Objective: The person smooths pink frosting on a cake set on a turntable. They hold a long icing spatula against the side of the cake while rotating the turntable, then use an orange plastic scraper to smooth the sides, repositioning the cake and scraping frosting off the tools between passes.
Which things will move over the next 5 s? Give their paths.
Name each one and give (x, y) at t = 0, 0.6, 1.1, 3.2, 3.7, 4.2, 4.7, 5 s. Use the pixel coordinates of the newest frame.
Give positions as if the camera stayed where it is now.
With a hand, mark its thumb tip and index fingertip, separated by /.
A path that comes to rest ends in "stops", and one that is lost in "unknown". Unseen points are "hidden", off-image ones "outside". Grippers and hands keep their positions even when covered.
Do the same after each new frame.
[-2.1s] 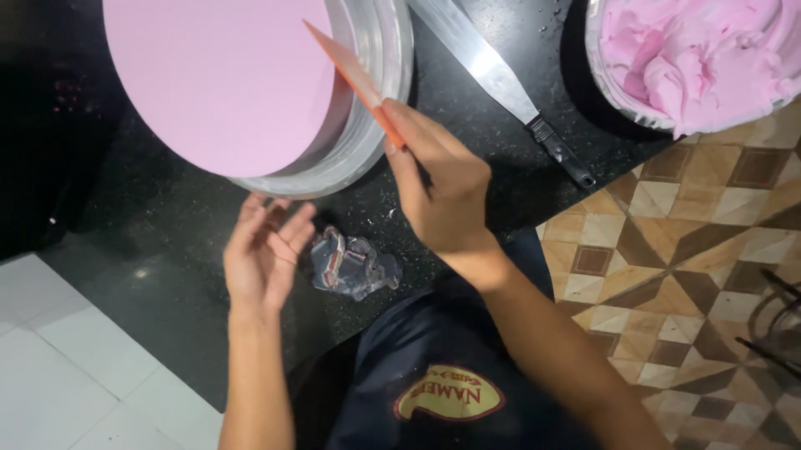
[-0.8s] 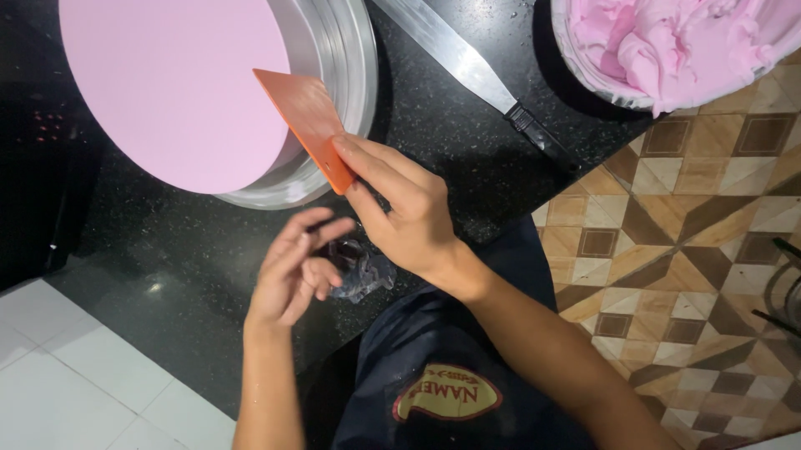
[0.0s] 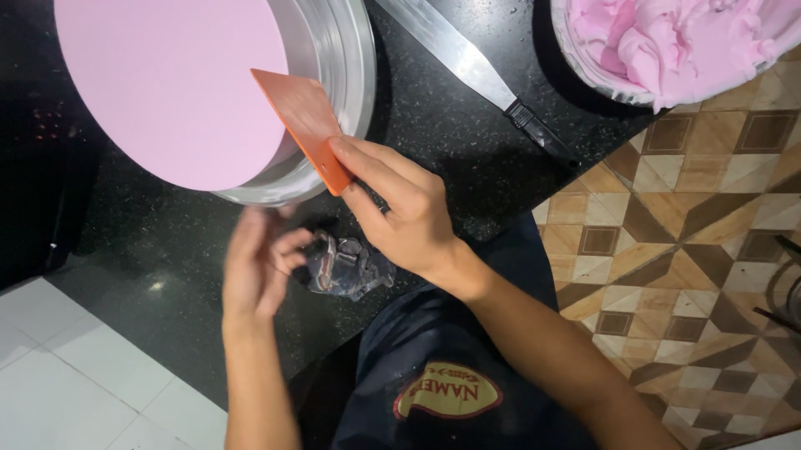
orange plastic scraper: (305, 120) (306, 123) (289, 136) hidden hidden hidden (487, 219) (436, 220)
dark striped cloth: (347, 265) (347, 265) (347, 265) (347, 265) (347, 265) (247, 312) (174, 360) (293, 295)
pink frosted cake: (175, 81) (175, 80) (159, 93) (56, 129) (80, 148) stops
silver cake turntable: (239, 101) (238, 100) (226, 109) (102, 115) (134, 146) stops
left hand: (268, 217)/(286, 194) (260, 220)/(285, 197) (299, 239)/(319, 209) (206, 71)/(209, 33) (290, 59)/(277, 29) (302, 221)/(253, 216) (223, 283)/(193, 284) (353, 259)/(325, 231)
right hand: (348, 178)/(341, 143) (345, 182)/(341, 145) (336, 192)/(325, 156) unknown

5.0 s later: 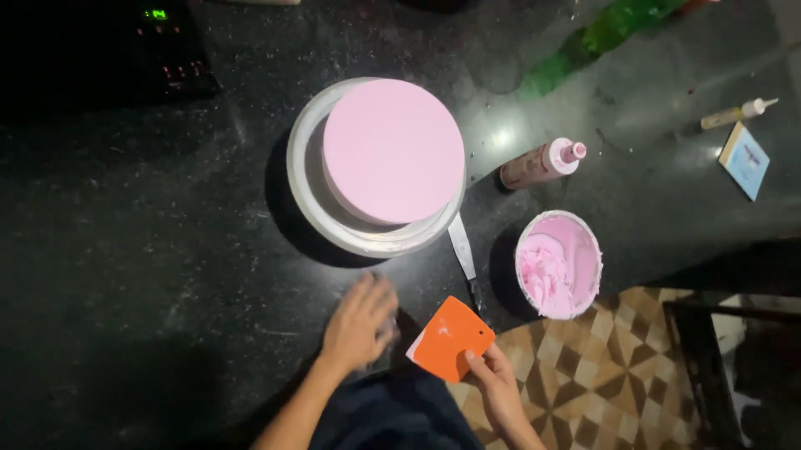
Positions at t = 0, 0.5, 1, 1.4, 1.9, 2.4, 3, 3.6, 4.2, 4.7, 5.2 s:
orange plastic scraper: (451, 339) (291, 311) (374, 324) (400, 316) (457, 330) (468, 344) (473, 349) (470, 366) (481, 345) (504, 289) (499, 297)
dark striped cloth: (379, 328) (264, 332) (269, 360) (273, 378) (195, 321) (145, 336) (296, 351) stops
pink frosted cake: (392, 153) (392, 153) (392, 153) (392, 153) (392, 153) (392, 153) (392, 153) (411, 195) (408, 197) (400, 178) (406, 171)
silver cake turntable: (376, 169) (376, 169) (376, 169) (376, 169) (376, 169) (376, 169) (376, 169) (398, 206) (395, 208) (390, 188) (394, 184)
left hand: (387, 332)/(384, 298) (267, 326)/(243, 315) (290, 363)/(264, 334) (301, 389)/(291, 366) (226, 322)/(206, 306) (181, 340)/(162, 327) (333, 327)/(314, 294) (370, 251)/(342, 228) (372, 264)/(348, 241) (357, 268)/(355, 247) (360, 274)/(360, 255)
right hand: (473, 355)/(466, 339) (315, 333)/(308, 325) (391, 326)/(385, 314) (416, 312)/(412, 300) (474, 316)/(466, 303) (480, 325)/(474, 310) (480, 330)/(477, 310) (473, 348)/(475, 328) (490, 333)/(487, 317) (524, 314)/(519, 292) (520, 318)/(520, 297)

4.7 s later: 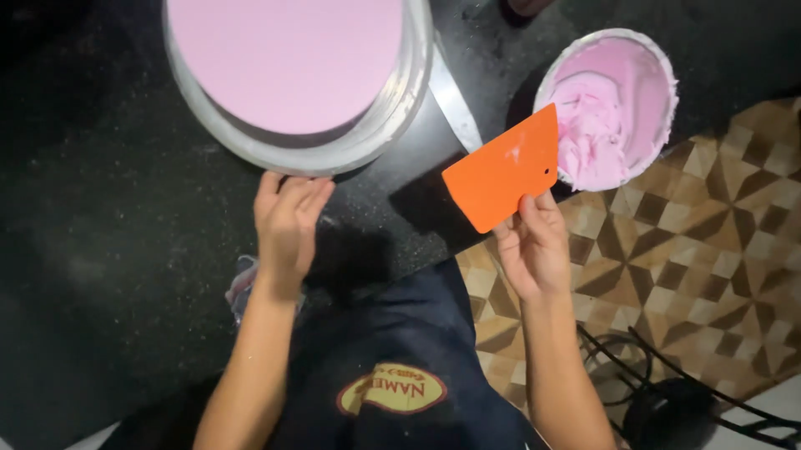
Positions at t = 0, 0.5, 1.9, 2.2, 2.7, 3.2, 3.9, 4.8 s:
orange plastic scraper: (503, 169) (495, 181) (455, 97) (435, 87) (425, 90) (416, 97) (404, 99) (400, 104)
pink frosted cake: (285, 53) (276, 39) (289, 66) (274, 67) (270, 69) (261, 56) (250, 32) (287, 33)
silver cake turntable: (298, 69) (292, 61) (306, 86) (299, 89) (301, 91) (296, 81) (289, 72) (313, 72)
left hand: (307, 184)/(303, 158) (312, 191)/(311, 166) (295, 202)/(298, 174) (242, 171)/(250, 149) (253, 186)/(256, 162) (214, 154)/(230, 140) (212, 157)/(226, 146) (328, 208)/(339, 184)
right hand: (532, 198)/(526, 168) (524, 204)/(526, 175) (456, 138)/(457, 130) (437, 121)/(441, 109) (424, 122)/(432, 99) (417, 133)/(427, 109) (406, 157)/(422, 130) (401, 163)/(420, 134)

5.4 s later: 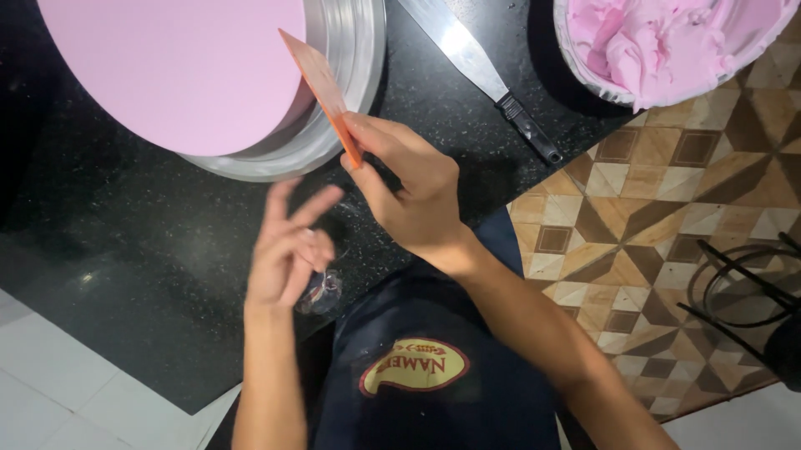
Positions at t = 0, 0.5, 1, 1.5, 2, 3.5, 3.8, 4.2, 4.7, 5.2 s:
orange plastic scraper: (320, 87) (315, 90) (310, 89) (310, 87) (310, 87) (546, 246) (741, 123) outside outside outside
dark striped cloth: (319, 290) (319, 290) (319, 290) (319, 290) (319, 290) (233, 337) (211, 334) (154, 435) stops
pink frosted cake: (175, 65) (171, 67) (164, 72) (164, 72) (166, 70) (117, 113) (117, 113) (208, 138) (175, 106) (143, 76)
silver cake turntable: (244, 80) (241, 81) (236, 83) (236, 83) (237, 81) (156, 116) (156, 116) (227, 145) (208, 73) (167, 66)
left hand: (301, 230)/(300, 181) (201, 193)/(208, 172) (236, 191)/(242, 168) (312, 219)/(323, 180) (254, 197)/(251, 173) (280, 280)/(233, 270) (270, 251)/(232, 248) (273, 215)/(268, 190) (186, 132)/(176, 104) (192, 113)/(187, 88)
right hand: (349, 155)/(350, 116) (347, 160)/(348, 122) (344, 161)/(344, 122) (344, 160)/(344, 123) (342, 162)/(346, 125) (625, 205)/(619, 177) outside/(784, 75) outside (699, 266)/(701, 253) (667, 254)/(672, 238)

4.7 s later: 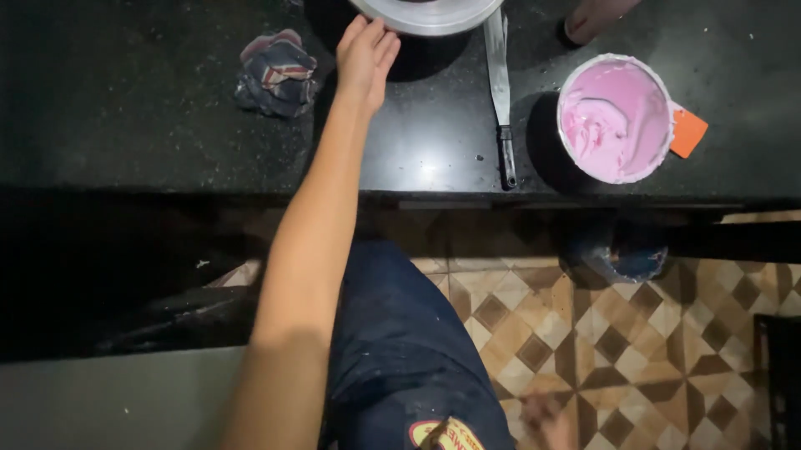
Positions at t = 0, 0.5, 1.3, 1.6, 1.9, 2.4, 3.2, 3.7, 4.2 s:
long icing spatula with black handle: (501, 100) (501, 100) (487, 129) (506, 203) (544, 153) (440, 132) hidden hidden (504, 211)
dark striped cloth: (275, 75) (275, 75) outside (217, 45) (359, 139) (441, 148) (307, 102) (379, 172) (182, 100)
silver cake turntable: (425, 13) outside outside outside outside outside outside outside outside
left hand: (379, 15)/(380, 3) (401, 13)/(405, 5) (264, 27)/outside (254, 98)/(230, 69) (370, 175)/(358, 144) (441, 160)/(414, 136) (332, 115)/(302, 87) (373, 189)/(383, 158) (325, 71)/(320, 57)
right hand: (536, 402)/(538, 394) (513, 390)/(520, 381) (485, 178)/(493, 157) (512, 240)/(510, 245) (544, 193)/(539, 203) (465, 193)/(458, 169) unknown

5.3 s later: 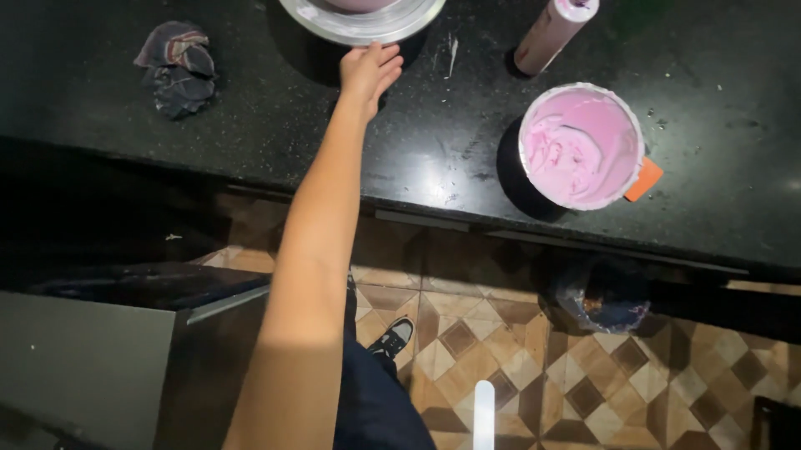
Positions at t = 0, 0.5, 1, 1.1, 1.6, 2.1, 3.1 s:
long icing spatula with black handle: hidden hidden (467, 263) (455, 225) (445, 76) (440, 46) (381, 89)
pink frosted cake: (360, 5) outside outside outside outside outside outside
silver cake turntable: (362, 18) outside outside outside outside (354, 22) (359, 7)
left hand: (372, 40)/(382, 41) (356, 42)/(366, 43) (298, 26)/(305, 22) (297, 28)/(306, 25) (284, 33)/(298, 38) (276, 14)/(292, 17) (346, 82)/(363, 89)

